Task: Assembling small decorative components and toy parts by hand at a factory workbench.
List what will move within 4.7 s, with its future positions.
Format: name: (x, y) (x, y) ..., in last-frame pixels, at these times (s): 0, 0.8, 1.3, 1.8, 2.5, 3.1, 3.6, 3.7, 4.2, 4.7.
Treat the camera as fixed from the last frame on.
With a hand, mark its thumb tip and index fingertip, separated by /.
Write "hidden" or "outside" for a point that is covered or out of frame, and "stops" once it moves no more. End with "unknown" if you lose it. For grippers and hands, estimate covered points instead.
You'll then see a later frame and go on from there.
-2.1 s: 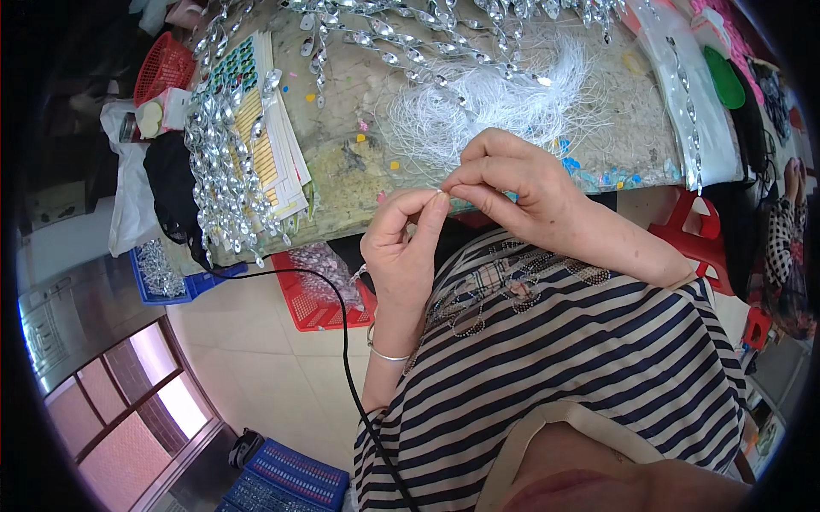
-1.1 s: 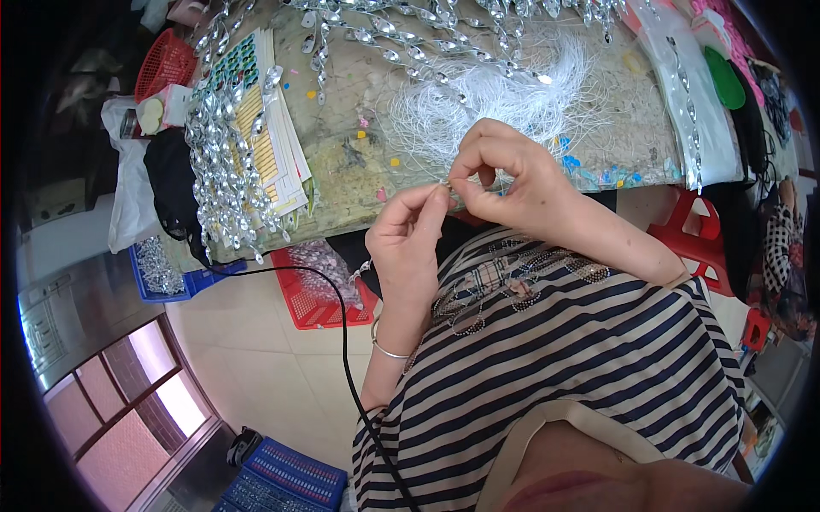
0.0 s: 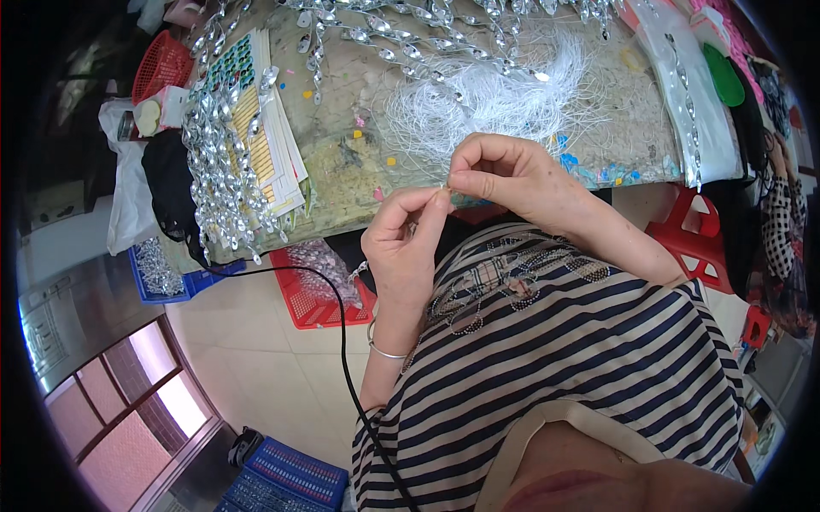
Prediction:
silver twisted ornament: (360, 269) (363, 268) (355, 277) (453, 218) (203, 166) hidden hidden hidden hidden hidden
silver twisted ornament: hidden hidden hidden hidden hidden (385, 31) outside (357, 2) (260, 194) (326, 186)
thin white string: (446, 188) (443, 186) (468, 185) hidden hidden hidden hidden hidden hidden hidden
left hand: (442, 201)/(443, 194) (444, 199)/(445, 187) (439, 214)/(442, 208) (453, 247)/(447, 220) (221, 177)/(216, 177) (306, 177)/(281, 160) (358, 124)/(321, 89) (350, 99)/(270, 70) (166, 178)/(134, 162) (336, 188)/(347, 177)
right hand: (457, 175)/(453, 182) (453, 181)/(452, 183) (486, 110)/(488, 124) (547, 35)/(538, 35) (513, 108)/(500, 102) (429, 71)/(434, 57) (458, 39)/(446, 37) (441, 61)/(427, 57) (439, 84)/(434, 74) (376, 106)/(375, 99)

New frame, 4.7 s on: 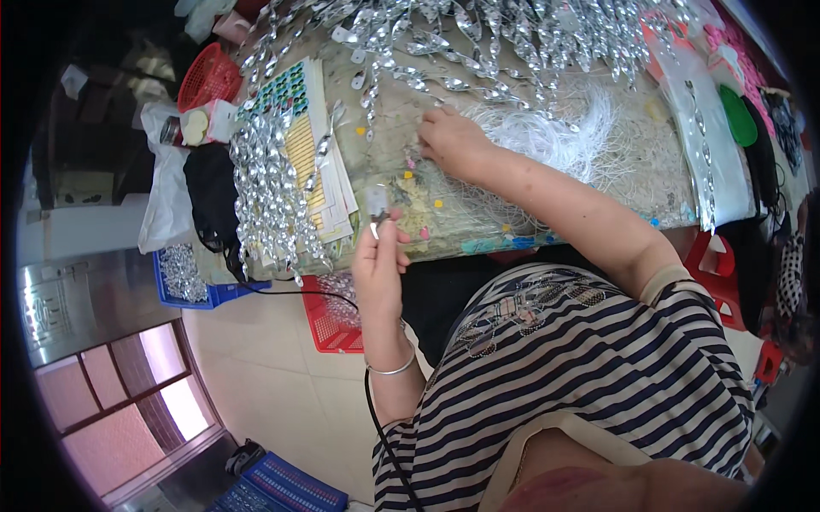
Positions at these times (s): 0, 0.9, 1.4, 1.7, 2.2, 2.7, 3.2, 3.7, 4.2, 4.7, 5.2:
silver twisted ornament: (378, 220) (418, 227) (437, 221) (421, 235) (455, 217) (430, 218) (452, 196) (454, 198) (464, 204) (473, 214) (402, 327)
thin white string: (423, 143) (482, 195) (489, 212) (499, 199) (494, 214) (486, 204) (486, 182) (482, 180) (482, 175) (484, 189) (483, 187)
left hand: (389, 223)/(397, 214) (457, 222)/(460, 214) (483, 214)/(481, 205) (461, 234)/(461, 231) (487, 221)/(488, 219) (468, 218)/(469, 216) (460, 212)/(451, 179) (467, 219)/(452, 182) (478, 226)/(459, 186) (481, 234)/(467, 187) (481, 230)/(480, 187)
right hand: (424, 148)/(423, 141) (501, 174)/(505, 176) (503, 196)/(507, 197) (528, 165)/(530, 168) (506, 219)/(494, 193) (506, 196)/(503, 193) (499, 186)/(497, 186) (494, 185)/(493, 182) (491, 186)/(494, 186) (490, 203)/(491, 191) (493, 190)/(491, 184)

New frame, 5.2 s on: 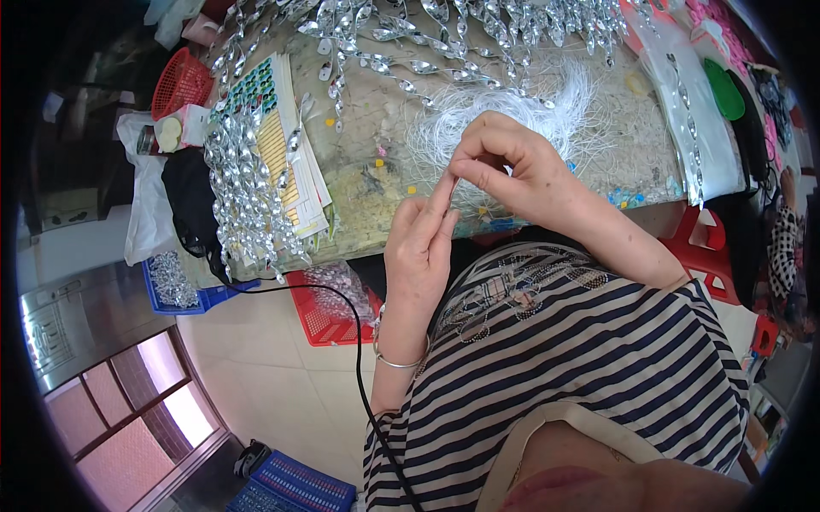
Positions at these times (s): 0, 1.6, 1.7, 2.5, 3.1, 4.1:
silver twisted ornament: (379, 320) hidden hidden hidden (379, 286) (377, 294)
thin white string: (452, 172) (449, 198) (445, 196) (444, 194) (462, 187) (474, 206)
left hand: (454, 216)/(449, 172) (408, 239)/(410, 227) (412, 233)/(414, 221) (440, 208)/(447, 195) (454, 206)/(458, 196) (470, 215)/(476, 208)
right hand: (463, 174)/(460, 168) (496, 165)/(496, 163) (485, 173)/(485, 171) (457, 189)/(449, 184) (473, 193)/(459, 184) (474, 201)/(473, 198)

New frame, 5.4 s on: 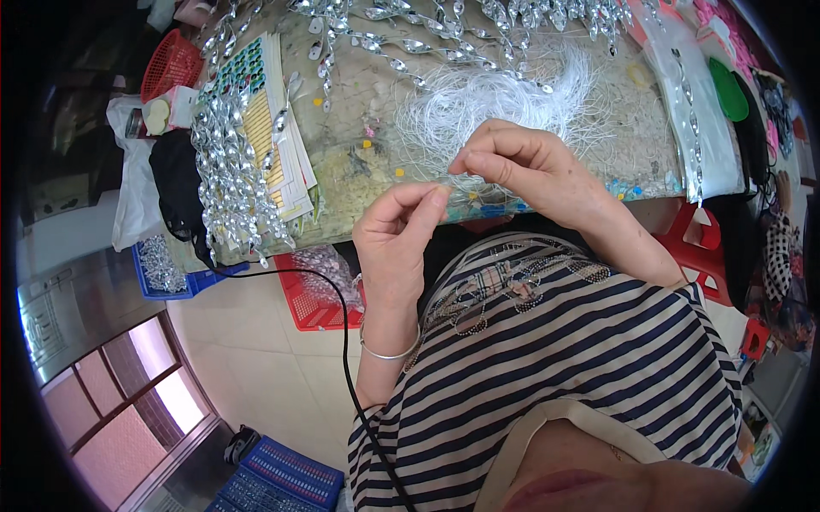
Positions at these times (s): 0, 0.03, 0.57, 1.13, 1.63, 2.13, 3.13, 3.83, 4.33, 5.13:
silver twisted ornament: (359, 276) (359, 277) hidden hidden (357, 276) hidden hidden (398, 230) (365, 276) (362, 281)
thin white string: (455, 179) (455, 180) (451, 191) (461, 171) (434, 181) stops
right hand: (474, 163)/(458, 170) (474, 165)/(457, 169) (467, 192)/(463, 186) (483, 147)/(473, 166) (458, 199)/(449, 189) (454, 203)/(445, 190) (437, 180)/(441, 182) (456, 193)/(448, 179) (456, 187)/(451, 175) (450, 180)/(445, 183)

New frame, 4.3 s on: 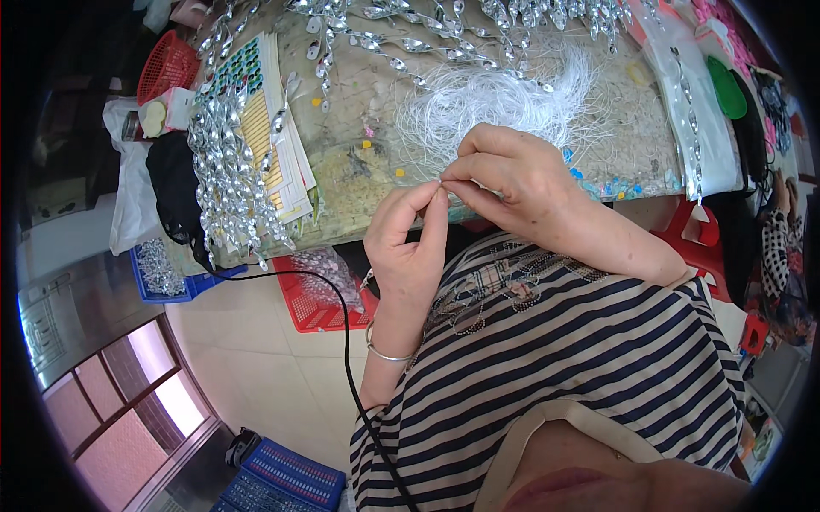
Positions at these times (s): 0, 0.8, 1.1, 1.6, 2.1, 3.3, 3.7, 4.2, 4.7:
silver twisted ornament: (368, 278) (365, 283) (363, 280) (364, 282) hidden (227, 180) (210, 163) hidden hidden
silver twisted ornament: (278, 123) (278, 123) (278, 123) (278, 123) (278, 123) (278, 123) (278, 123) (261, 121) (225, 137)
left hand: (442, 198)/(437, 187) (432, 194)/(433, 184) (436, 195)/(435, 183) (442, 204)/(441, 195) (439, 199)/(439, 185) (245, 196)/(243, 193) (235, 164)/(212, 160) (264, 144)/(256, 148) (235, 134)/(226, 137)
right hand: (460, 187)/(454, 175) (453, 179)/(448, 182) (459, 181)/(445, 176) (452, 194)/(445, 187) (449, 161)/(443, 168) (492, 107)/(474, 112) (499, 136)/(485, 142) (490, 149)/(479, 153) (478, 158)/(470, 160)

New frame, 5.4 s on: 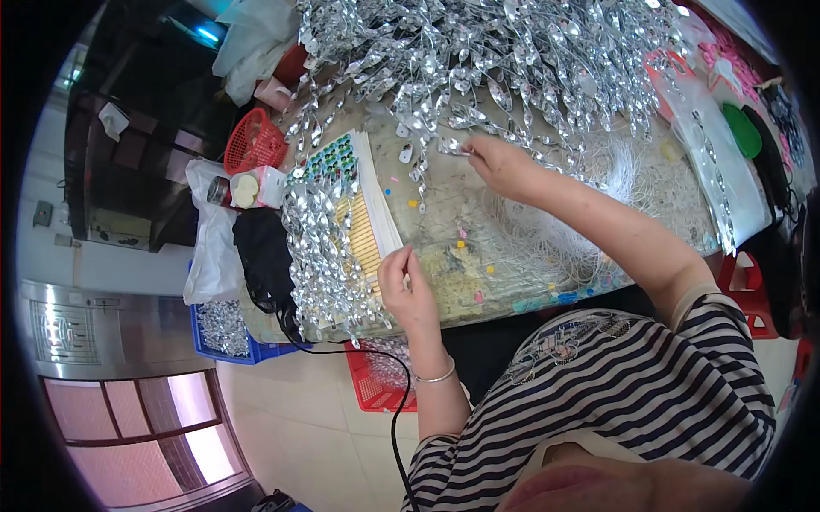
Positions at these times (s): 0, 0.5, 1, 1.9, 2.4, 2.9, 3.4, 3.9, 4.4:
silver twisted ornament: (459, 148) (427, 184) (401, 198) (438, 286) (440, 281) (487, 250) (457, 284) (432, 306) (436, 301)
thin white string: hidden hidden hidden (475, 195) (482, 188) (522, 222) (528, 240) (504, 244) hidden
left hand: (411, 259)/(407, 249) (399, 186)/(374, 161) (368, 196)/(350, 178) (446, 292)/(445, 277) (466, 266)/(456, 250) (519, 240)/(517, 222) (490, 273)/(493, 266) (461, 292)/(463, 287) (463, 289)/(465, 288)
right hand: (473, 164)/(471, 155) (484, 199)/(474, 187) (500, 182)/(489, 161) (477, 192)/(478, 187) (487, 174)/(486, 174) (530, 199)/(526, 200) (563, 187)/(559, 187) (541, 198)/(539, 199) (518, 214)/(505, 192)

